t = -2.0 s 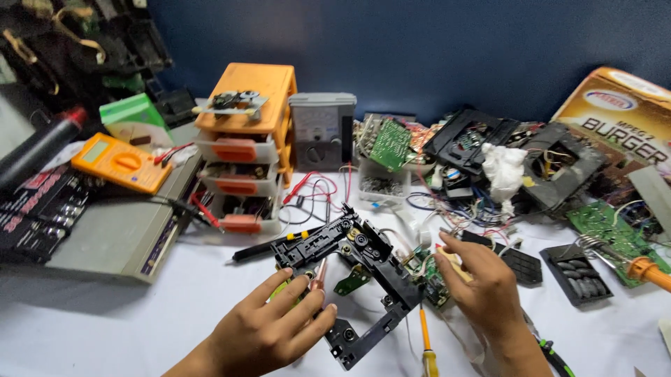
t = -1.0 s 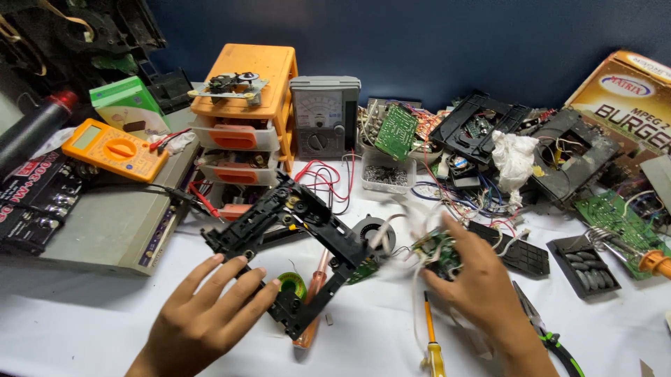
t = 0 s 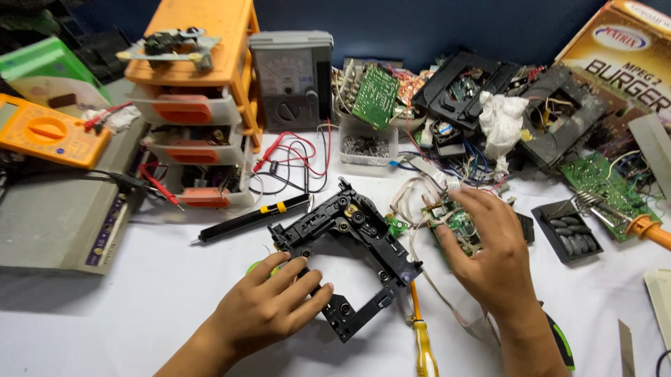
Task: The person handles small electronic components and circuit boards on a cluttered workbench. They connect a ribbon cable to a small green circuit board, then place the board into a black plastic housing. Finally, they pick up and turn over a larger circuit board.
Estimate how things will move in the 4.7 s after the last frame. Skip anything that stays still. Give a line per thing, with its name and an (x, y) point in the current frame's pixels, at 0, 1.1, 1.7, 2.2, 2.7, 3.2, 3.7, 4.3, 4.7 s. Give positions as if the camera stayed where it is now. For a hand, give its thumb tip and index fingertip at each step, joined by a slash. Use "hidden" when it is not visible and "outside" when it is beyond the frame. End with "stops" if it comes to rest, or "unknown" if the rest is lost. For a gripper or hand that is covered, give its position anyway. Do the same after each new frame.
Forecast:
black plastic drive housing frame: (346, 257) (336, 259) (335, 257) (334, 257) (334, 257) (334, 257) (326, 258) stops
small metal spring: hidden hidden hidden hidden (330, 250) (332, 240) (294, 212) (278, 206) (276, 202)
left hand: (317, 287)/(323, 290) (317, 228)/(326, 228) (321, 242)/(332, 235) (341, 264)/(352, 254) (334, 250)/(332, 237) (334, 250)/(331, 242) (297, 222)/(295, 209) (280, 211)/(276, 201) (276, 206)/(272, 197)
right hand: (442, 228)/(452, 191) (386, 278)/(394, 287) (369, 274)/(386, 276) (353, 251)/(355, 266) (379, 244)/(370, 235) (367, 251)/(360, 240) (344, 235)/(342, 228) (331, 227)/(341, 229) (302, 262)/(306, 253)

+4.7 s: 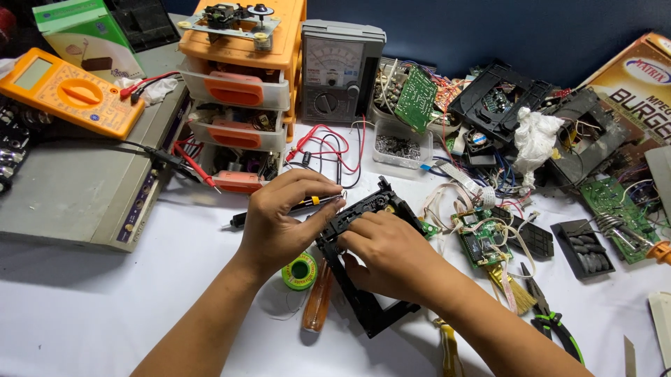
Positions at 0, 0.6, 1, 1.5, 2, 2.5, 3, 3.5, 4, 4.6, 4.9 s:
small metal spring: hidden hidden hidden (410, 240) (410, 256) (399, 265) (391, 261) hidden hidden hidden hidden
left hand: (342, 199)/(342, 190) (342, 198)/(340, 189) (344, 198)/(342, 187) (341, 214)/(348, 205) (402, 263)/(410, 245) (402, 278)/(396, 262) (396, 267)/(382, 261) (273, 176)/(267, 152) (184, 133)/(197, 112) (222, 146)/(225, 115) (247, 158)/(259, 130)
right hand: (345, 256)/(351, 249) (344, 252)/(345, 248) (349, 253)/(346, 246) (405, 252)/(407, 230) (411, 269)/(414, 248) (426, 262)/(425, 229) (429, 259)/(422, 243) (421, 256)/(420, 228) (325, 188)/(321, 182) (351, 235)/(344, 233) (384, 305)/(395, 310)

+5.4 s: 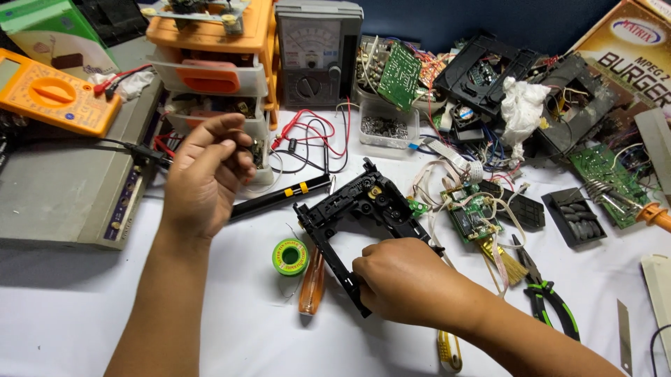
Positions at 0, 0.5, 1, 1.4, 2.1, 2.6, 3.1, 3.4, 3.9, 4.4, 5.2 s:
left hand: (232, 146)/(240, 120) (276, 171)/(289, 130) (375, 236)/(386, 230) (374, 227)/(381, 217) (306, 176)/(308, 159) (325, 186)/(325, 166) (346, 211)/(351, 201) (362, 230)/(375, 211) (371, 236)/(382, 221) (381, 248)/(391, 236) (380, 246)/(393, 232)
right hand: (369, 285)/(380, 286) (380, 272)/(384, 276) (415, 222)/(403, 209) (416, 230)/(412, 218) (370, 238)/(362, 233) (360, 227)/(345, 223) (391, 227)/(389, 218) (394, 239)/(397, 223) (398, 245)/(398, 239) (395, 252)/(395, 241) (400, 250)/(405, 238)

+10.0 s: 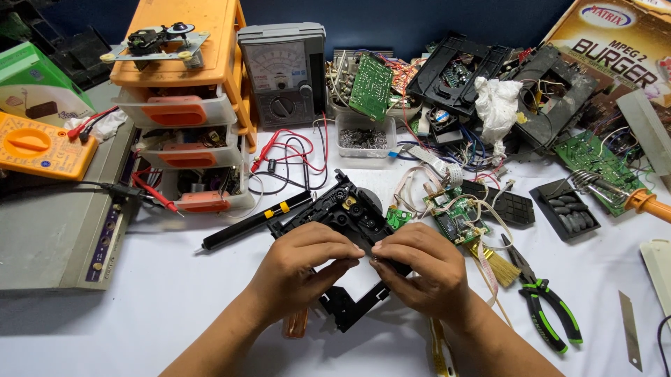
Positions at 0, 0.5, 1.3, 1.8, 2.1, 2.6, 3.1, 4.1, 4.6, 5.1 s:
left hand: (356, 261)/(362, 255) (355, 261)/(361, 253) (220, 186)/(222, 173) (223, 181)/(222, 172) (224, 180)/(228, 174) (251, 185)/(248, 177) (318, 255)/(311, 190) (291, 211)/(291, 185) (286, 209)/(293, 173) (284, 210)/(303, 189)
right hand: (373, 258)/(375, 251) (375, 259)/(375, 253) (325, 232)/(319, 221) (238, 184)/(233, 178) (241, 177)/(236, 165) (410, 180)/(402, 161) (393, 265)/(390, 214) (493, 195)/(509, 168) (515, 188)/(546, 160) (495, 196)/(515, 165)

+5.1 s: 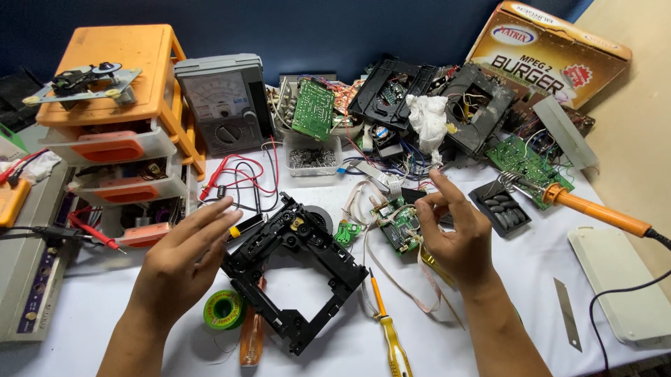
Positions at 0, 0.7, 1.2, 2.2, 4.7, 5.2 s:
black plastic drive housing frame: (294, 272) (294, 272) (290, 263) (288, 263) (442, 83) (442, 83)
small green circuit board with ribbon cables: (401, 225) (401, 225) (399, 218) (401, 61) (398, 104) (398, 104)
larger green circuit board: (312, 110) (312, 110) (312, 110) (312, 110) (318, 114) (326, 108)
left hand: (221, 237)/(238, 214) (222, 244)/(218, 214) (283, 311)/(297, 303) (296, 306)/(280, 307) (313, 152)/(335, 97) (314, 145)/(347, 72)
right hand: (423, 204)/(433, 175) (415, 197)/(417, 184) (386, 235)/(397, 183) (386, 77)/(413, 18) (371, 287)/(381, 297) unknown

